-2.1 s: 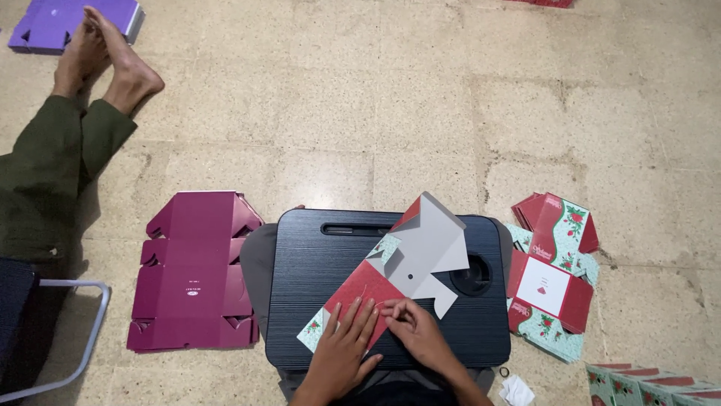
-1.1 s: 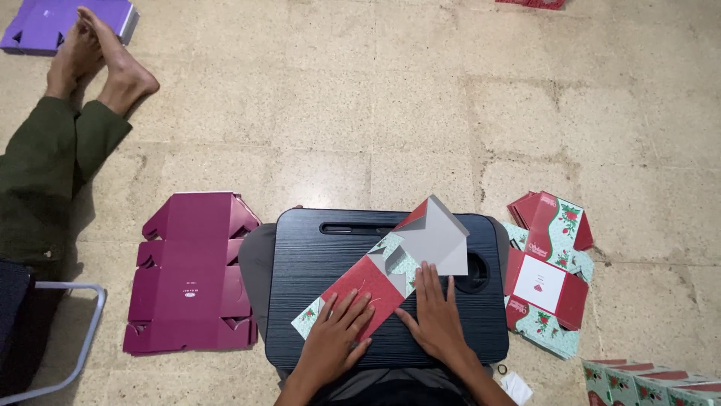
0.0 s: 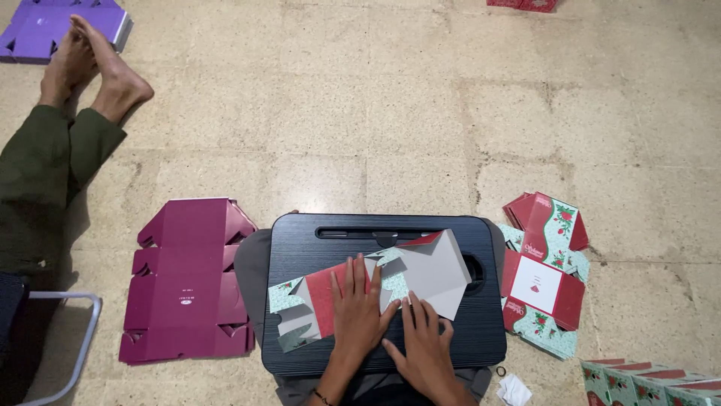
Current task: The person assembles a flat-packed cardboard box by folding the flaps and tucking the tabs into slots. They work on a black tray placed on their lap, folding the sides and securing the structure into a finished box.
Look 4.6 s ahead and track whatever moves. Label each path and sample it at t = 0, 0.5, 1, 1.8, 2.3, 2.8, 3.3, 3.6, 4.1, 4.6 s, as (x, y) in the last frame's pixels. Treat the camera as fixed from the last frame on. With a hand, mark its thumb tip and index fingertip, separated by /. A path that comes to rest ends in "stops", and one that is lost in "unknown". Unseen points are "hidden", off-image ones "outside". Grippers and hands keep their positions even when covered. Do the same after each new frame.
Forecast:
red and mint floral cardboard box: (374, 286) (376, 282) (376, 283) (374, 284) (375, 284) (375, 284) (375, 284) (373, 282) (369, 286) (382, 302)
left hand: (399, 297)/(376, 262) (399, 293)/(380, 260) (399, 294)/(380, 259) (399, 293)/(381, 259) (399, 293)/(381, 260) (399, 293)/(381, 260) (399, 293)/(380, 260) (389, 301)/(390, 286) (294, 328)/(277, 313) (323, 328)/(324, 317)
right hand: (385, 339)/(403, 298) (385, 343)/(400, 296) (457, 330)/(453, 323) (404, 310)/(433, 274) (408, 308)/(436, 274) (414, 312)/(440, 277) (412, 312)/(441, 278) (392, 305)/(410, 272) (335, 321)/(334, 304) (340, 312)/(344, 314)

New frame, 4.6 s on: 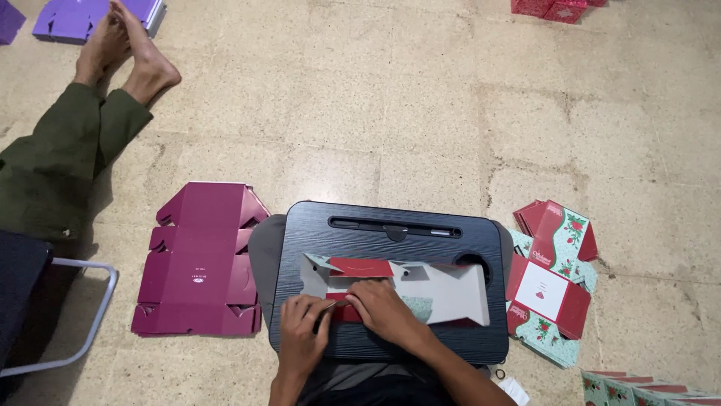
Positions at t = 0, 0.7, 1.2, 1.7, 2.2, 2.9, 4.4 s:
red and mint floral cardboard box: (389, 290) (406, 286) (407, 271) (412, 266) (409, 257) (412, 245) (421, 275)
left hand: (330, 310)/(332, 300) (357, 306)/(364, 296) (362, 302)/(370, 297) (369, 302)/(375, 299) (378, 300)/(382, 295) (373, 285)/(379, 282) (386, 306)/(387, 307)
right hand: (348, 297)/(350, 299) (363, 295)/(360, 296) (399, 306)/(397, 272) (392, 295)/(395, 291) (399, 285)/(409, 278) (443, 265)/(440, 262) (436, 285)/(436, 266)

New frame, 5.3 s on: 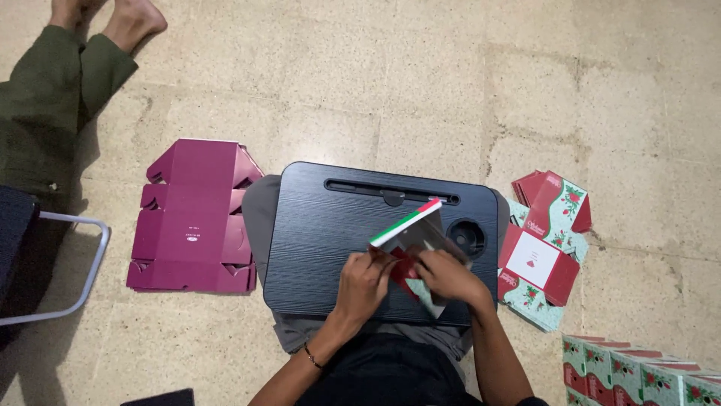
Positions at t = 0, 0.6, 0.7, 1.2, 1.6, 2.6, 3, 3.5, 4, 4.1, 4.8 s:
red and mint floral cardboard box: (415, 250) (421, 218) (417, 213) (410, 218) (373, 180) (396, 195) (389, 223) (390, 230) (384, 242) (382, 242) (402, 264)
left hand: (394, 262)/(394, 262) (399, 248)/(406, 247) (402, 247)/(408, 247) (391, 257)/(398, 255) (367, 217)/(366, 213) (372, 238)/(385, 226) (365, 249)/(354, 227) (357, 232)/(353, 232) (357, 239)/(352, 239) (356, 241)/(351, 243) (362, 262)/(356, 270)
right hand: (416, 263)/(420, 275) (415, 244)/(408, 247) (412, 236)/(406, 242) (409, 262)/(409, 254) (461, 298)/(432, 214) (384, 246)/(383, 227) (427, 236)/(441, 236) (429, 232)/(425, 220) (420, 253)/(429, 252) (420, 251)/(431, 255) (432, 271)/(442, 276)

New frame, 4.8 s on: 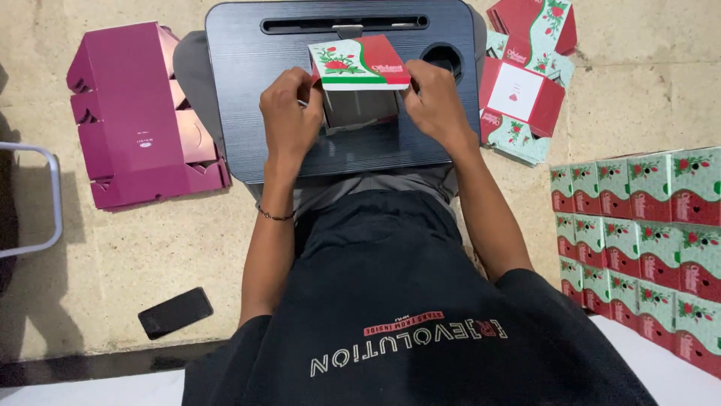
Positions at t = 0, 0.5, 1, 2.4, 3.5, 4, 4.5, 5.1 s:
red and mint floral cardboard box: (359, 81) (362, 89) (360, 89) (354, 87) (353, 84) (350, 86) (345, 68) (337, 57)
left hand: (314, 88)/(309, 98) (316, 86)/(313, 98) (315, 95)/(317, 104) (315, 104)/(315, 121) (327, 108)/(310, 119) (327, 132)/(311, 110) (319, 115)/(324, 102) (307, 107)/(303, 93)
right hand: (395, 83)/(408, 90) (410, 88)/(412, 97) (405, 94)/(411, 105) (398, 108)/(401, 105) (389, 100)/(400, 102) (395, 121)/(403, 94) (387, 103)/(386, 92) (384, 87)/(389, 82)

